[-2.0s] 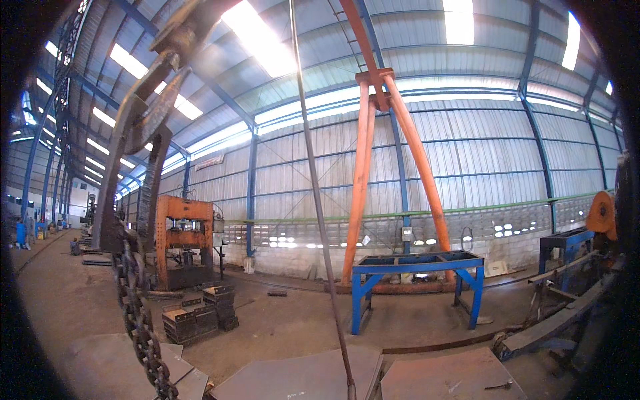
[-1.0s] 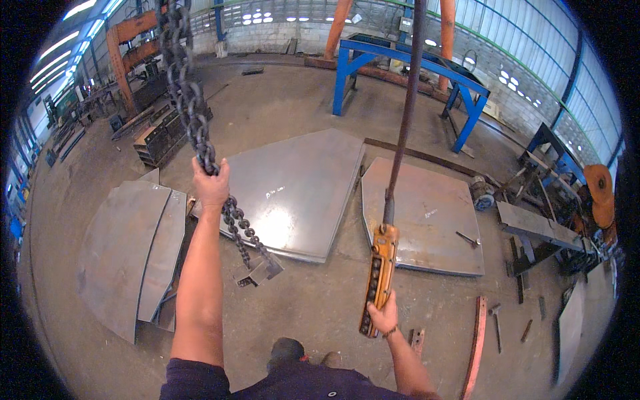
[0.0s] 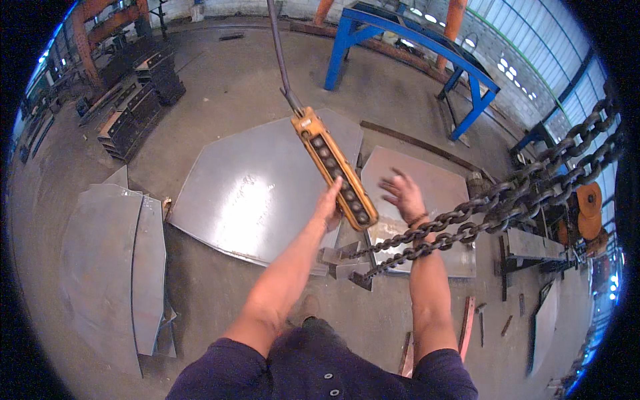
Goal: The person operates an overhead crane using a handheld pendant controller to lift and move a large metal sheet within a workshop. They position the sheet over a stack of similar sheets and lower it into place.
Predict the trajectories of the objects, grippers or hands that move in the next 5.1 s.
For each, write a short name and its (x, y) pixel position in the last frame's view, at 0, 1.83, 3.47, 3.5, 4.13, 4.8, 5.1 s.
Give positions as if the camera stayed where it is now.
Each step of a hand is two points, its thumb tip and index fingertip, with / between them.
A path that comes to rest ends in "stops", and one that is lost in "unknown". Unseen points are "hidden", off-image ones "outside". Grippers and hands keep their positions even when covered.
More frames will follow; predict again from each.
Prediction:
yellow crane pendant controller: (335, 170) (268, 97) (282, 43) (280, 43) (286, 60) (290, 54) (288, 47)
lifting chain sling with plate clamps: (480, 215) (461, 246) (414, 150) (414, 149) (392, 177) stops
left hand: (342, 182)/(352, 185) (259, 105)/(260, 98) (278, 46)/(279, 47) (275, 45)/(277, 45) (274, 59)/(282, 59) (282, 51)/(290, 54) (280, 47)/(286, 49)
right hand: (400, 183)/(396, 173) (527, 186)/(541, 199) unknown

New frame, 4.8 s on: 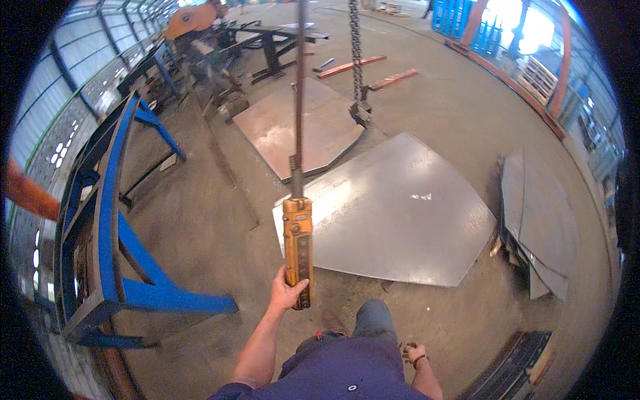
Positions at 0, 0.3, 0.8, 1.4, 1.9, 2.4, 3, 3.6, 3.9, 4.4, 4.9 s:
yellow crane pendant controller: (298, 253) (287, 272) (312, 268) (387, 260) (402, 305) (399, 308) (398, 311) (397, 313) (396, 315) (390, 326) (377, 329)
left hand: (306, 277)/(293, 263) (297, 299)/(287, 286) (334, 297)/(323, 282) (397, 293)/(385, 273) (407, 332)/(405, 312) (399, 344)/(399, 323) (404, 346)/(406, 328) (400, 347)/(402, 323) (399, 344)/(399, 325) (392, 336)/(395, 316) (375, 347)/(383, 316)
right hand: (406, 343)/(406, 339) (402, 374)/(405, 370) outside (451, 345)/(451, 341) (407, 360)/(416, 327) (393, 367)/(408, 338) (400, 369)/(409, 341) (388, 368)/(399, 342) (386, 370)/(399, 345) (379, 380)/(389, 354) (340, 382)/(358, 352)

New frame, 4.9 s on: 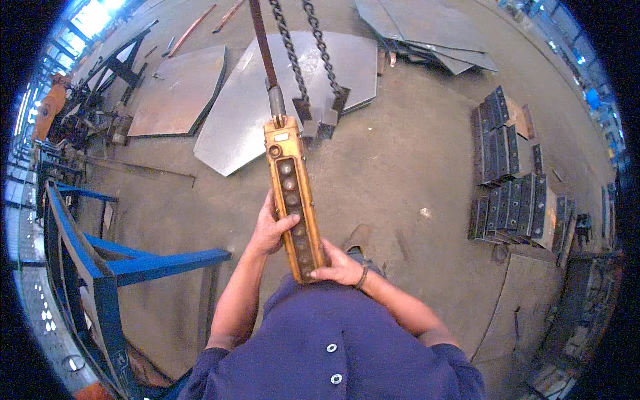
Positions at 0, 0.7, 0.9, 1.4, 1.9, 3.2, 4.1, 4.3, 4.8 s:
yellow crane pendant controller: (294, 200) (267, 207) (260, 212) (259, 230) (250, 237) (258, 245) (258, 235) stops
lifting chain sling with plate clamps: (304, 45) (304, 45) (304, 45) (344, 40) (258, 30) (284, 31) (293, 35) (293, 38) (277, 58)
left hand: (301, 217)/(290, 185) (273, 227)/(258, 193) (269, 227)/(249, 198) (272, 238)/(240, 227) (272, 239)/(240, 235) (282, 247)/(249, 250) (281, 239)/(249, 235) stops
right hand: (311, 276)/(306, 237) (434, 137)/(475, 126) (431, 77)/(479, 56) (350, 49)/(351, 44) (270, 44)/(274, 39) (282, 11)/(287, 8) (284, 22)/(305, 4) (284, 25)/(305, 6) (274, 39)/(286, 21)

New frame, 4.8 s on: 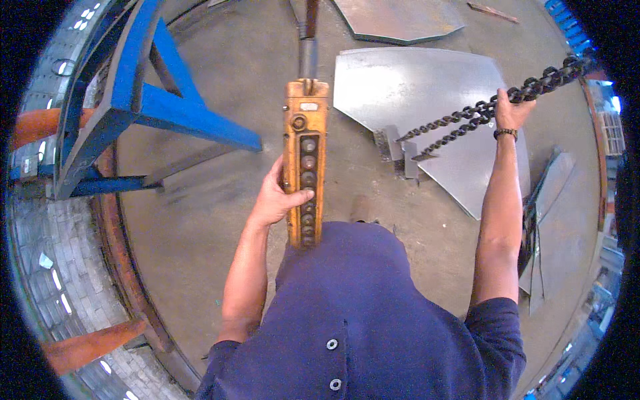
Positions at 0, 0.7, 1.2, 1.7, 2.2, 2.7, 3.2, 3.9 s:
yellow crane pendant controller: (305, 164) (309, 157) (319, 157) (318, 155) (321, 158) (317, 158) stops
lifting chain sling with plate clamps: (490, 108) (480, 91) (485, 80) (486, 99) (495, 119) (498, 128) (488, 116) (484, 110)
left hand: (313, 193)/(300, 155) (316, 181)/(309, 150) (321, 183)/(311, 152) (324, 177)/(315, 146) (323, 179)/(316, 145) (321, 180)/(313, 148) stops
right hand: (500, 87)/(521, 93) (474, 82)/(487, 79) (480, 88)/(480, 84) (483, 107)/(484, 111) (485, 130)/(483, 129) (488, 138)/(484, 135) (478, 125)/(475, 113) (464, 134)/(459, 117)

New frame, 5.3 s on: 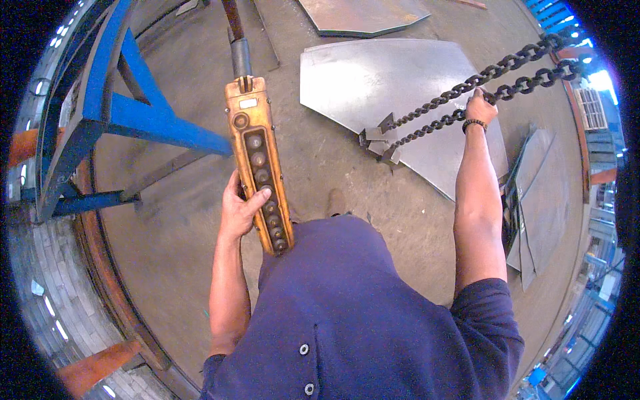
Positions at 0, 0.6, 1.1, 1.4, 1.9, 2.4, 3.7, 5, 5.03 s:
yellow crane pendant controller: (259, 166) (259, 167) (256, 165) (256, 163) (257, 164) (253, 164) (253, 187) (289, 115) (289, 112)
lifting chain sling with plate clamps: (476, 92) (471, 89) (460, 73) (460, 69) (458, 84) (459, 72) outside stops
left hand: (268, 190)/(256, 165) (269, 190)/(253, 161) (269, 187)/(254, 163) (268, 186)/(253, 161) (266, 177)/(253, 158) (259, 173)/(253, 161) (258, 185)/(260, 174) (289, 161)/(291, 127) (292, 157)/(294, 124)
right hand: (475, 88)/(474, 90) (464, 82)/(463, 87) (461, 68)/(462, 73) (464, 68)/(466, 72) (464, 67)/(467, 67) (464, 65)/(467, 67) (340, 319)/(344, 318) (320, 341)/(359, 336) (324, 327)/(376, 319)

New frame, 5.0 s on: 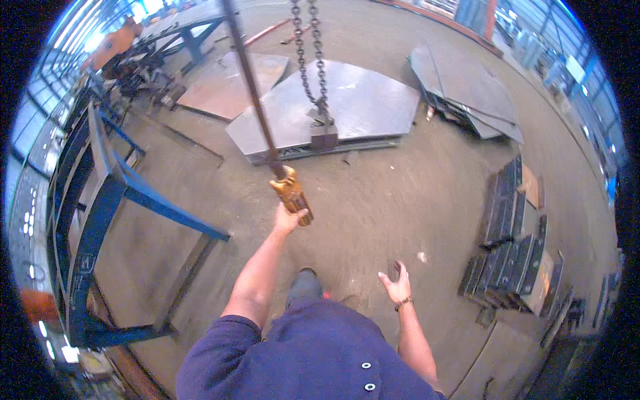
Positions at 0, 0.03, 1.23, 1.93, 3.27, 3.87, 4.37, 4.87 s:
yellow crane pendant controller: (291, 195) (290, 194) (291, 111) (297, 101) hidden hidden (305, 89) (305, 89)
left hand: (305, 213)/(295, 200) (305, 211)/(295, 198) (204, 191)/(205, 195) (195, 205)/(193, 208) (347, 203)/(342, 198) (389, 157)/(383, 153) (440, 113)/(433, 111) (415, 130)/(412, 134)
right hand: (380, 280)/(398, 267) (372, 265)/(393, 247) (299, 88)/(312, 88) (298, 105)/(322, 105) (390, 308)/(388, 311) (441, 227)/(440, 231) (456, 210)/(455, 213) (493, 141)/(493, 142)

